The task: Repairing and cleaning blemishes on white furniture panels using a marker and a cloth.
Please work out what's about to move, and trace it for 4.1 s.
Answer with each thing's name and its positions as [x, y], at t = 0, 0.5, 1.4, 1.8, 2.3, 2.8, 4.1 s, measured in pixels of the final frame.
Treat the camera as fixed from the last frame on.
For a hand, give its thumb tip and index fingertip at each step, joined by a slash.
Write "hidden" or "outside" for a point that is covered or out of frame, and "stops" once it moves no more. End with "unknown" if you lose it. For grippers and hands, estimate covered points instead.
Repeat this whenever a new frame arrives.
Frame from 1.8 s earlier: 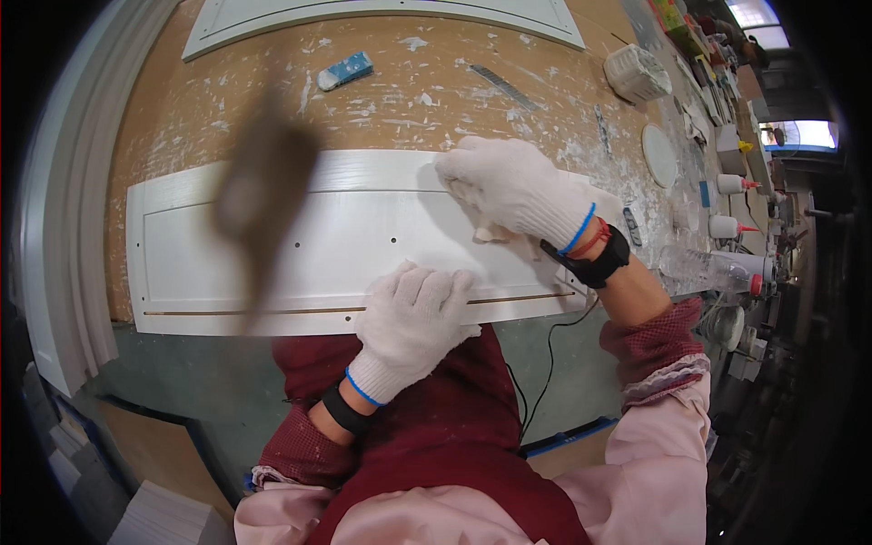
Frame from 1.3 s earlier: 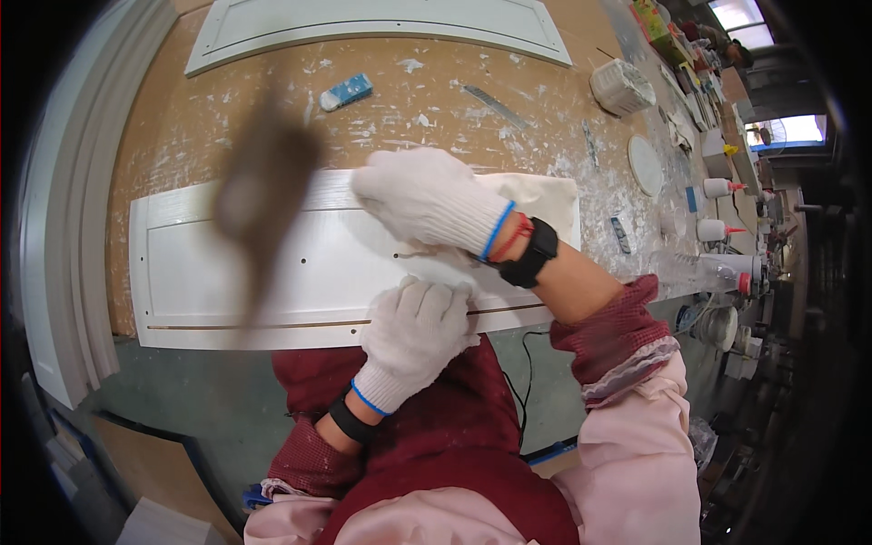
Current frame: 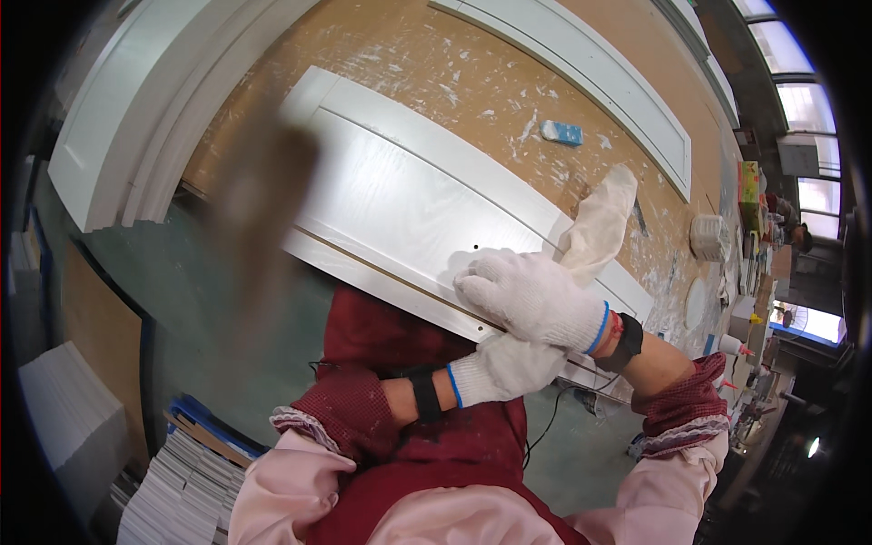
cream wiping cloth: [597, 229] [537, 207] [501, 180] [522, 272] [525, 286] [532, 257] [550, 257]
left hand: [553, 363]/[554, 349] [558, 366]/[559, 350] [553, 369]/[568, 352] [558, 352]/[567, 337] [453, 335]/[464, 315] [450, 335]/[455, 325] [447, 322]/[454, 316]
right hand: [482, 305]/[471, 291] [375, 246]/[374, 240] [329, 231]/[331, 224] [477, 271]/[453, 240] [524, 297]/[501, 257] [452, 306]/[441, 287] [421, 280]/[432, 275]

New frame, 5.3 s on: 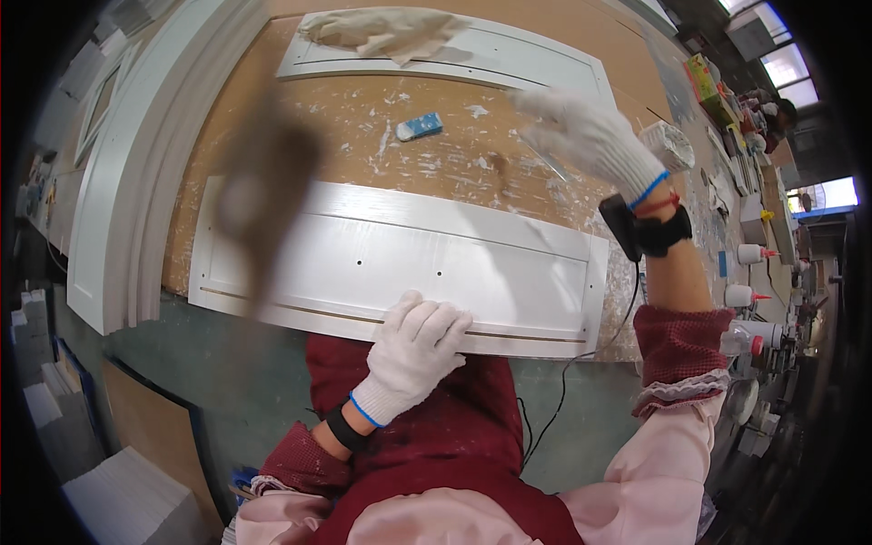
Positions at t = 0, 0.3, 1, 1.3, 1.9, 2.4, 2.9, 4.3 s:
cream wiping cloth: [386, 33] [386, 33] [386, 33] [376, 28] [703, 257] [575, 300] [573, 312] [608, 99]
left hand: [449, 361]/[466, 320] [449, 358]/[464, 318] [459, 355]/[467, 311] [464, 345]/[476, 314] [457, 358]/[472, 314] [456, 358]/[470, 311] [462, 349]/[474, 310] [457, 362]/[466, 319]
right hand: [523, 131]/[516, 100] [587, 254]/[585, 230] [491, 195]/[479, 146] [409, 38]/outside [743, 287]/[735, 250] [572, 282]/[582, 277] [528, 270]/[530, 265] [628, 102]/[614, 56]

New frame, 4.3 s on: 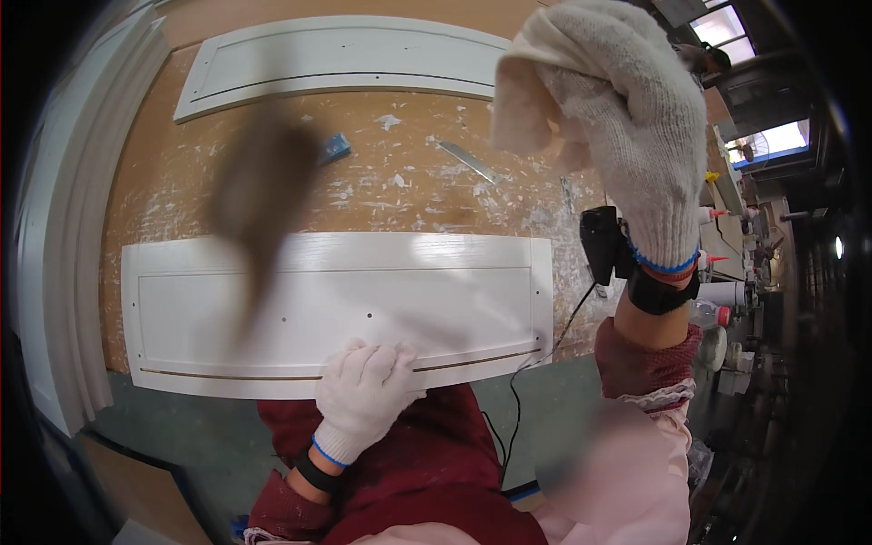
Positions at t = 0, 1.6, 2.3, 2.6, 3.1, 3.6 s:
cream wiping cloth: [534, 93] [330, 34] stops
blue and white repair marker: [332, 149] [332, 149] [436, 156] [598, 284] [562, 387] [548, 376]
left hand: [407, 395]/[405, 354] [409, 377]/[409, 350] [422, 379]/[421, 347] [400, 391]/[399, 349] [377, 398]/[376, 351] [394, 394]/[403, 349]
right hand: [562, 96]/[542, 41] [365, 109]/[354, 83] [429, 176]/[426, 135] [588, 293]/[596, 257] [556, 390]/[569, 365] [543, 377]/[557, 358]

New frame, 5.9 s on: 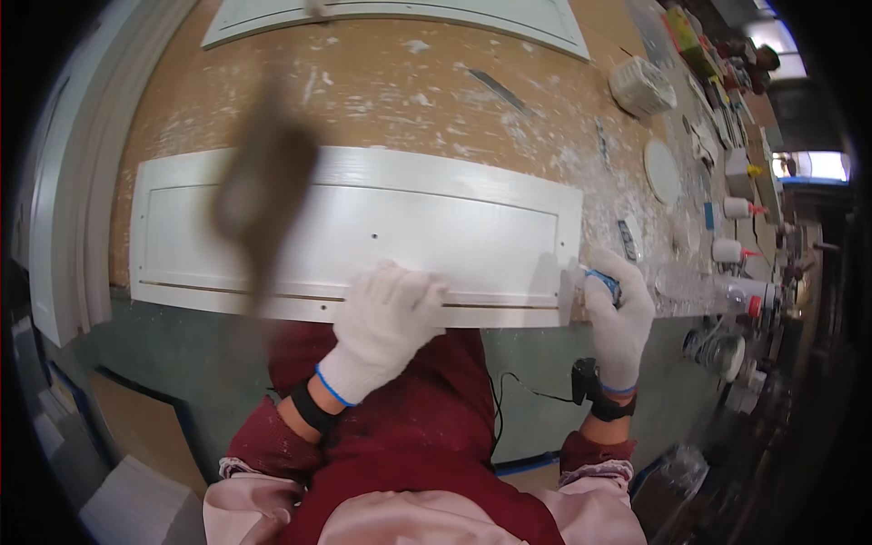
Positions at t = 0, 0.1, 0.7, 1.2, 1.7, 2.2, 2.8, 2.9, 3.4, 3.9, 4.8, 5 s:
blue and white repair marker: [599, 281] [613, 269] [206, 127] [182, 130] [176, 127] [150, 249] [174, 256] [175, 259] [165, 274] [147, 303] [597, 355] [512, 388]
left hand: [429, 325]/[447, 285] [452, 320]/[460, 302] [352, 305]/[352, 282] [334, 309]/[326, 295] [322, 295]/[309, 289] [363, 286]/[359, 283] [384, 285]/[385, 272] [391, 283]/[394, 270] [391, 293]/[383, 267] [385, 291]/[375, 276] [292, 360]/[284, 349] [318, 365]/[312, 347]
right hand: [589, 283]/[598, 260] [598, 273]/[605, 249] [195, 151]/[201, 123] [173, 148]/[176, 124] [170, 143]/[171, 123] [151, 266]/[146, 244] [181, 267]/[162, 253] [182, 268]/[164, 260] [171, 268]/[151, 276] [151, 302]/[134, 300] [592, 363]/[591, 332] [513, 391]/[507, 361]

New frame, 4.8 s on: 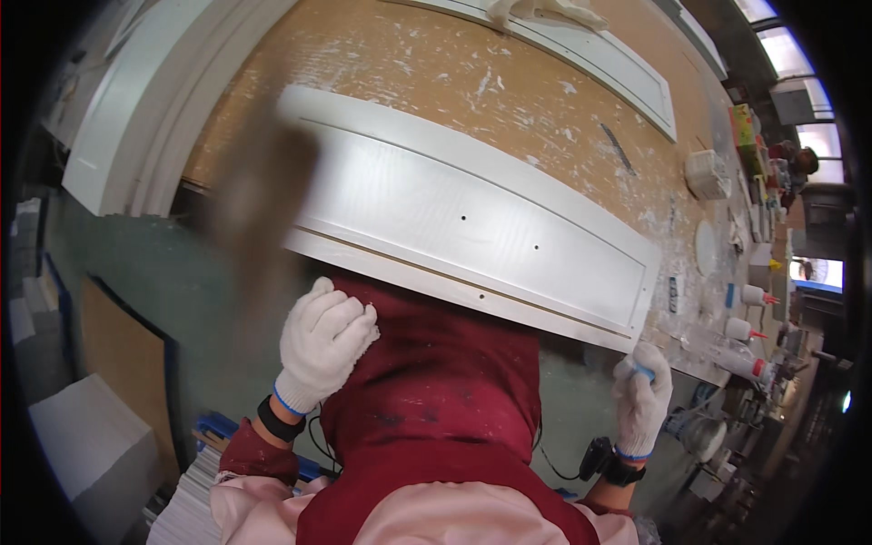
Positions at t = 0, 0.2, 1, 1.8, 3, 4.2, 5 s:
white furniture panel: [500, 233] [500, 233] [521, 225] [497, 210] [483, 224] stops
blue and white repair marker: [636, 369] [557, 393] [563, 401] [613, 374] [523, 311] [477, 325] [477, 335]
thin metal scraper blade: [617, 147] [617, 147] [617, 147] [617, 147] [617, 147] [590, 150] [640, 254]
left hand: [364, 331]/[369, 316] [392, 340]/[405, 319] [478, 173]/[489, 144] [473, 310]/[515, 253] [523, 350]/[528, 307] [466, 313]/[478, 293] [463, 305]/[474, 298]
right hand: [631, 376]/[635, 350] [558, 396]/[555, 368] [565, 403]/[564, 379] [614, 381]/[613, 358] [527, 312]/[548, 276] [598, 167]/[599, 171] [632, 260]/[635, 264]

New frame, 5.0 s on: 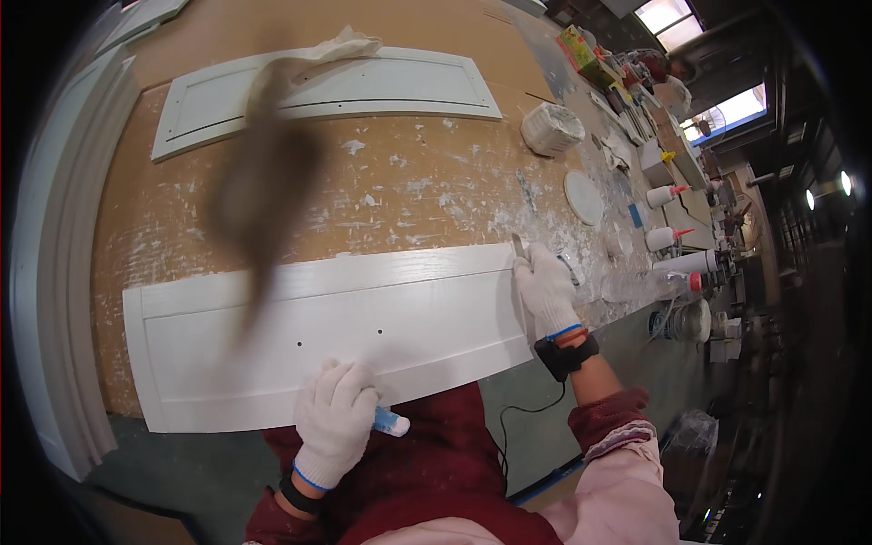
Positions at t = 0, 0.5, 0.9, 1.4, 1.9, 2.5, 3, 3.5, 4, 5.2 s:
blue and white repair marker: [388, 422] [385, 421] [380, 420] [368, 422] [339, 432] [328, 446] [334, 448] [345, 440] [349, 432] [207, 479]
thin metal scraper blade: [519, 248] [544, 251] [508, 254] [529, 245] [520, 243] [524, 377] [517, 337] [506, 250] [506, 395] [363, 363]
left hand: [365, 400]/[366, 396] [365, 399]/[365, 393] [368, 401]/[368, 390] [361, 403]/[358, 393] [339, 409]/[333, 401] [333, 418]/[324, 413] [345, 423]/[326, 414] [354, 415]/[336, 406] [353, 412]/[338, 403] [214, 444]/[199, 450]
right hand: [513, 257]/[521, 256] [534, 261]/[539, 261] [510, 265]/[518, 271] [524, 255]/[528, 254] [529, 257]/[527, 250] [539, 394]/[525, 389] [522, 359]/[515, 332] [513, 266]/[508, 248] [524, 404]/[512, 392] [374, 383]/[363, 366]

